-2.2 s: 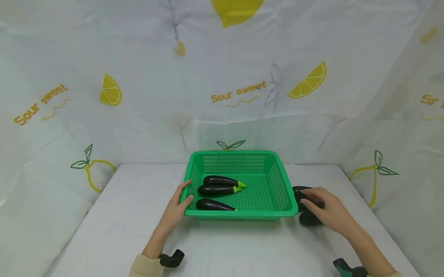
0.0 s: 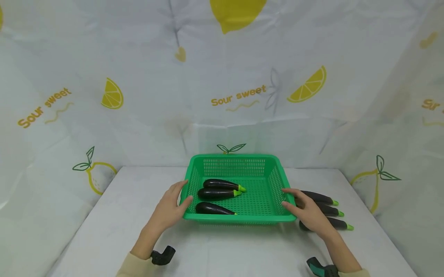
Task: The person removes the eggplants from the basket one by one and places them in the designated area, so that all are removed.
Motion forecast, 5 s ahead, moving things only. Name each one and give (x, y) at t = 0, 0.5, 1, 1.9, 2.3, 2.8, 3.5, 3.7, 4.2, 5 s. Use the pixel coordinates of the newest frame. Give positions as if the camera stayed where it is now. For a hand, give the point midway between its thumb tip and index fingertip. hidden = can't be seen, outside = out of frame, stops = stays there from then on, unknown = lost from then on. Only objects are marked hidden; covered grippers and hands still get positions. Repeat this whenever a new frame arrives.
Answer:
dark purple eggplant: (214, 209) (214, 209) (214, 209) (217, 210) (220, 207) (221, 203) (221, 198) (221, 196) (217, 192) (184, 182)
left hand: (194, 189) (209, 192) (221, 197) (226, 206) (227, 206) (230, 205) (228, 199) (229, 197) (224, 192) (190, 183)

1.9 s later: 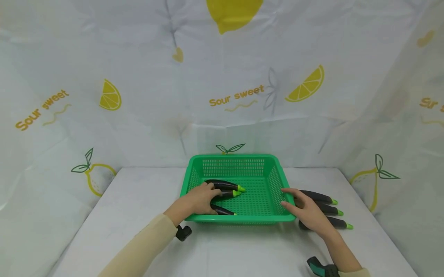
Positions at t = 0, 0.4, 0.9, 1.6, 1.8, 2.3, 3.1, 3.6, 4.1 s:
dark purple eggplant: (216, 210) (219, 208) (220, 204) (220, 199) (220, 197) (216, 192) (183, 182) (165, 179) (157, 182)
left hand: (225, 206) (227, 206) (229, 206) (228, 199) (228, 197) (223, 192) (189, 184) (172, 180) (164, 183)

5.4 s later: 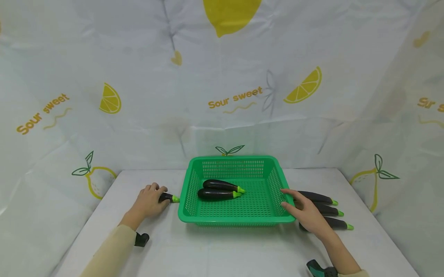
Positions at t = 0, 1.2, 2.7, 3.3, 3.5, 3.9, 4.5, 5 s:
dark purple eggplant: (218, 194) (218, 194) (218, 194) (221, 195) (221, 195) (221, 195) (221, 199) (219, 203)
left hand: (172, 196) (183, 183) (223, 191) (228, 196) (229, 197) (229, 196) (230, 200) (227, 205)

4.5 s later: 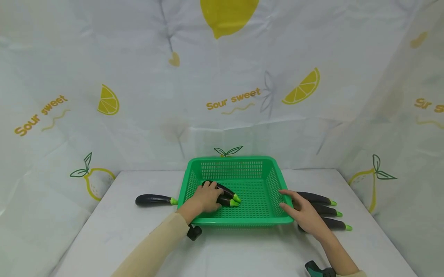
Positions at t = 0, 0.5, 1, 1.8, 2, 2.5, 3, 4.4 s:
dark purple eggplant: (219, 200) (217, 204) (219, 196) (215, 190) (212, 188) (205, 187) (191, 186) (156, 194)
left hand: (229, 200) (226, 206) (228, 199) (224, 189) (223, 188) (217, 187) (202, 187) (164, 194)

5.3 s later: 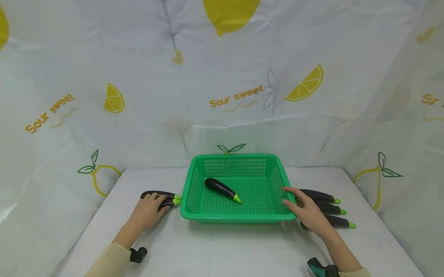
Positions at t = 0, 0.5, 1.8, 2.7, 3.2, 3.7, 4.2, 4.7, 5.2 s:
left hand: (171, 204) (172, 204) (180, 186) (220, 182) (230, 187) (233, 190) (236, 193) (233, 198) (235, 199)

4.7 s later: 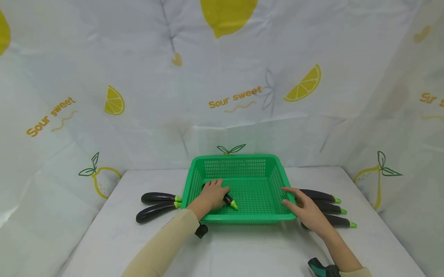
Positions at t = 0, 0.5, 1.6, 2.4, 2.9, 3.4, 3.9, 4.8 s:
dark purple eggplant: (221, 195) (222, 196) (220, 190) (207, 196) (195, 198) (179, 197) (164, 197) (160, 212)
left hand: (233, 199) (236, 200) (234, 193) (220, 199) (207, 201) (192, 200) (176, 198) (174, 212)

